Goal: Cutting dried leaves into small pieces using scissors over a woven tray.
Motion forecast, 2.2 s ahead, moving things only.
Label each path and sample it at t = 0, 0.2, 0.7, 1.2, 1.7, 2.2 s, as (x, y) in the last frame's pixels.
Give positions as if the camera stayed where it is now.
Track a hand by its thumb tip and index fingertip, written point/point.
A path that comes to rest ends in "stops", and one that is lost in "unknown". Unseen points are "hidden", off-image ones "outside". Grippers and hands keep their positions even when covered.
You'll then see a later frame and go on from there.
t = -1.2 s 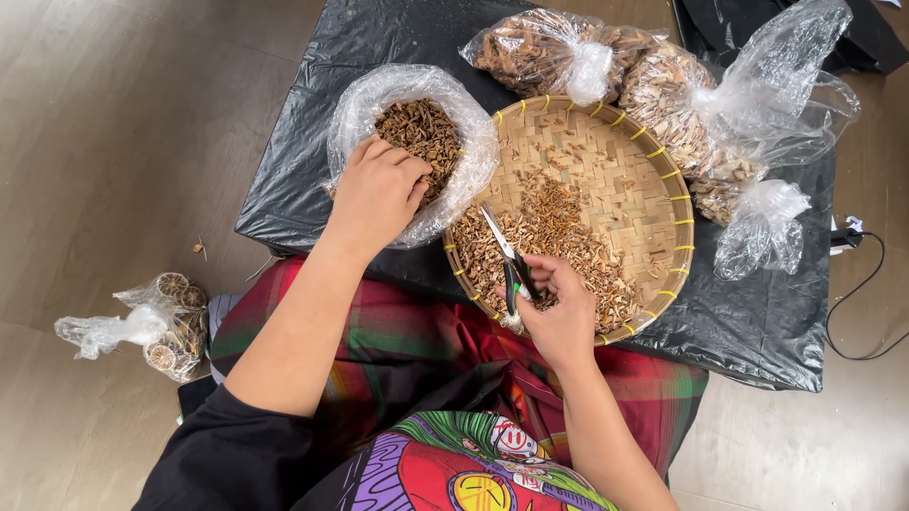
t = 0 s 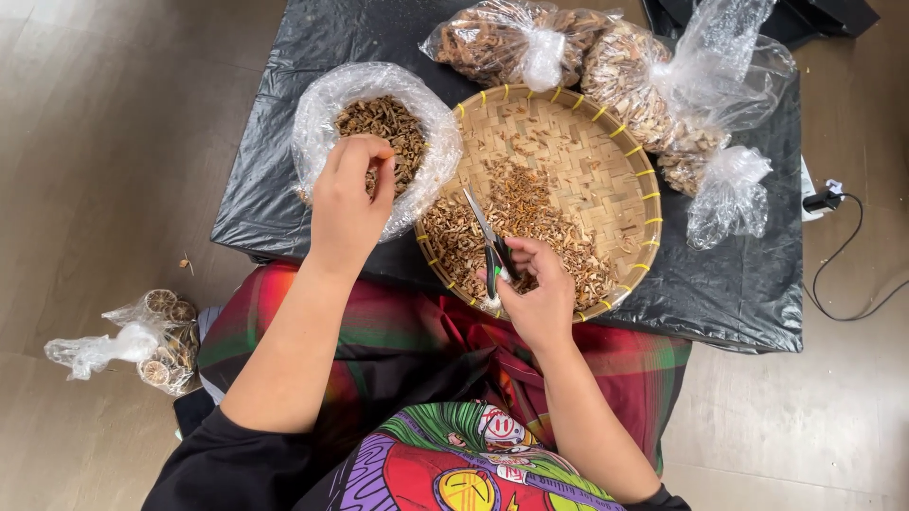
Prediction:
black-handled scissors: (493, 243) (498, 241) (541, 245) (541, 246) (540, 250) (547, 247)
small dried leaf piece: (375, 163) (400, 166) (517, 215) (522, 225) stops
left hand: (387, 156)/(388, 154) (413, 163)/(413, 157) (512, 220)/(510, 213) (520, 229)/(515, 226) (515, 230)/(512, 228) (517, 232)/(520, 224)
right hand: (479, 272)/(507, 242) (484, 273)/(513, 244) (525, 288)/(563, 251) (537, 288)/(559, 253) (542, 290)/(555, 258) (535, 290)/(565, 252)

